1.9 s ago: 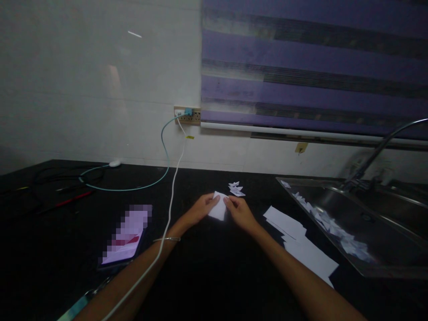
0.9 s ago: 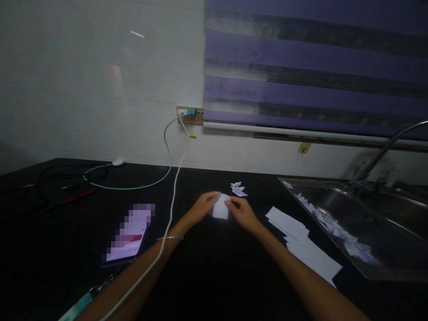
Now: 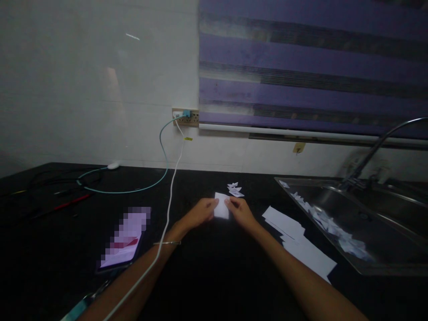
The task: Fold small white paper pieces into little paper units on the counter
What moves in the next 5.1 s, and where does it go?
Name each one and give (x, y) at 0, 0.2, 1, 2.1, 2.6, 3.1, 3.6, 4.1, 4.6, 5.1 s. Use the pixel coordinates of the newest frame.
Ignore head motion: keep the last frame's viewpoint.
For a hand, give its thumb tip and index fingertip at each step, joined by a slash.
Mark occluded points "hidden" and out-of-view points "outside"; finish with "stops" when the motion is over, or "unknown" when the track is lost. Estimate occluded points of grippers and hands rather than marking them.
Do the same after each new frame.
left hand: (220, 201)/(216, 214) (221, 204)/(215, 216) (221, 204)/(216, 214) (216, 199)/(214, 199) (223, 203)/(222, 216) (222, 202)/(221, 214) (224, 206)/(222, 217) (222, 204)/(218, 216) (223, 204)/(220, 217) (219, 199)/(218, 210)
right hand: (225, 200)/(226, 209) (226, 199)/(227, 208) (228, 197)/(228, 206) (227, 201)/(226, 198) (225, 203)/(225, 200) (226, 197)/(223, 201) (221, 201)/(222, 207) (222, 203)/(221, 208) (223, 199)/(222, 206) (218, 211)/(218, 197)

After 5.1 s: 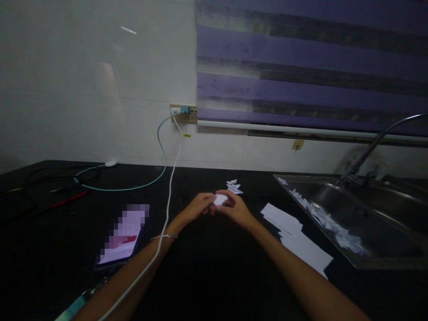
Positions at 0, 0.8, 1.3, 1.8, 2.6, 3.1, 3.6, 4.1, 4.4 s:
right hand: (217, 207)/(217, 194) (222, 199)/(221, 202) (217, 211)/(217, 204) (222, 198)/(220, 201) (224, 196)/(222, 199) (220, 199)/(226, 190) (221, 201)/(224, 194) (222, 201)/(224, 192) (221, 203)/(225, 196)

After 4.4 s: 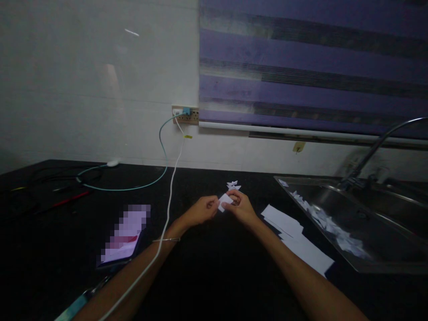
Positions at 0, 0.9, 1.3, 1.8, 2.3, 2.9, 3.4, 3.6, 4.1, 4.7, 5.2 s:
small white folded paper: (224, 202) (218, 201) (221, 207) (222, 204) (222, 201) (218, 203) (217, 204) (217, 205) (217, 206) (216, 208) (220, 208)
right hand: (222, 205)/(226, 197) (224, 202)/(221, 192) (221, 200)/(221, 199) (223, 198)/(223, 198) (224, 197)/(225, 197) (224, 204)/(218, 203) (223, 206)/(216, 203) (223, 206)/(216, 202) (222, 208)/(214, 206) (221, 211)/(213, 211) (222, 202)/(219, 203)

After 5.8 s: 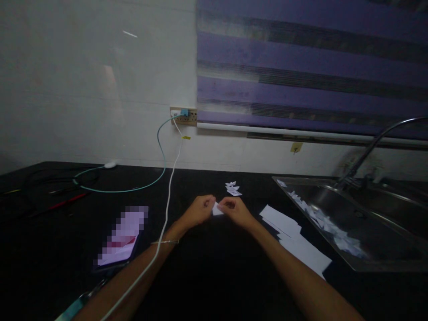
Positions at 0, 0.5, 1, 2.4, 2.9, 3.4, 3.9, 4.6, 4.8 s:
small white folded paper: (217, 209) (216, 207) (214, 207) (207, 210) (213, 204) (217, 201) (215, 203) (217, 210) (220, 211)
left hand: (216, 200)/(211, 209) (215, 197)/(211, 207) (216, 196)/(213, 205) (209, 190)/(213, 213) (214, 194)/(214, 207) (214, 200)/(215, 203) (215, 197)/(212, 201) (219, 207)/(215, 219) (221, 210)/(213, 226)
right hand: (217, 206)/(218, 210) (217, 204)/(216, 203) (213, 208)/(210, 201) (208, 214)/(206, 206) (213, 205)/(210, 203) (215, 205)/(215, 200) (217, 203)/(220, 202) (217, 204)/(224, 194) (217, 203)/(225, 193)

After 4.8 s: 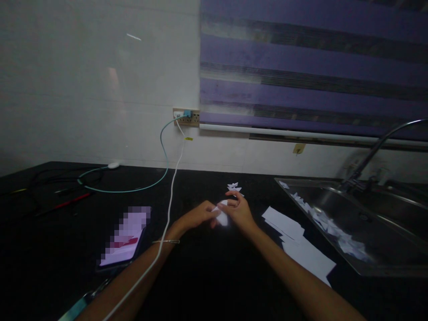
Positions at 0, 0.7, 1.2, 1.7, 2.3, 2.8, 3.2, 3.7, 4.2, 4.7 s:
small white folded paper: (222, 212) (217, 200) (215, 197) (215, 197) (216, 198) (217, 197) (212, 195) (216, 197) stops
left hand: (223, 211)/(216, 227) (221, 203)/(217, 216) (218, 199)/(215, 208) (217, 199)/(216, 207) (219, 202)/(217, 211) (218, 195)/(219, 206) (216, 193)/(214, 208) (216, 196)/(215, 209) (217, 194)/(217, 200) (219, 195)/(216, 205)
right hand: (220, 204)/(227, 195) (223, 203)/(218, 195) (225, 206)/(217, 193) (222, 209)/(217, 197) (224, 205)/(218, 203) (220, 208)/(215, 198) (218, 206)/(217, 196) (219, 203)/(220, 207) stops

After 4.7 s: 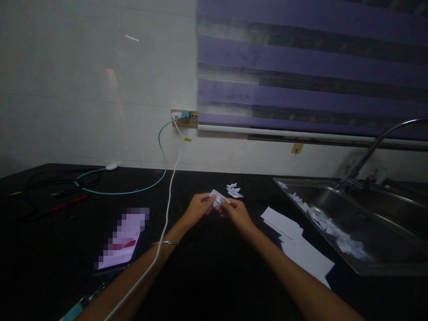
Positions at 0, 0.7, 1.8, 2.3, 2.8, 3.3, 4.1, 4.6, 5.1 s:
left hand: (217, 195)/(214, 206) (218, 199)/(218, 204) (218, 196)/(217, 197) (218, 197)/(218, 194) (221, 199)/(218, 195) (217, 194)/(218, 199) (218, 198)/(215, 200) (217, 197)/(216, 196) (217, 196)/(212, 207)
right hand: (221, 199)/(218, 205) (222, 199)/(223, 211) (224, 197)/(224, 196) (225, 197)/(227, 194) (225, 197)/(227, 196) (224, 198)/(223, 199) (220, 208)/(218, 208) (224, 210)/(222, 213) (228, 197)/(225, 202)

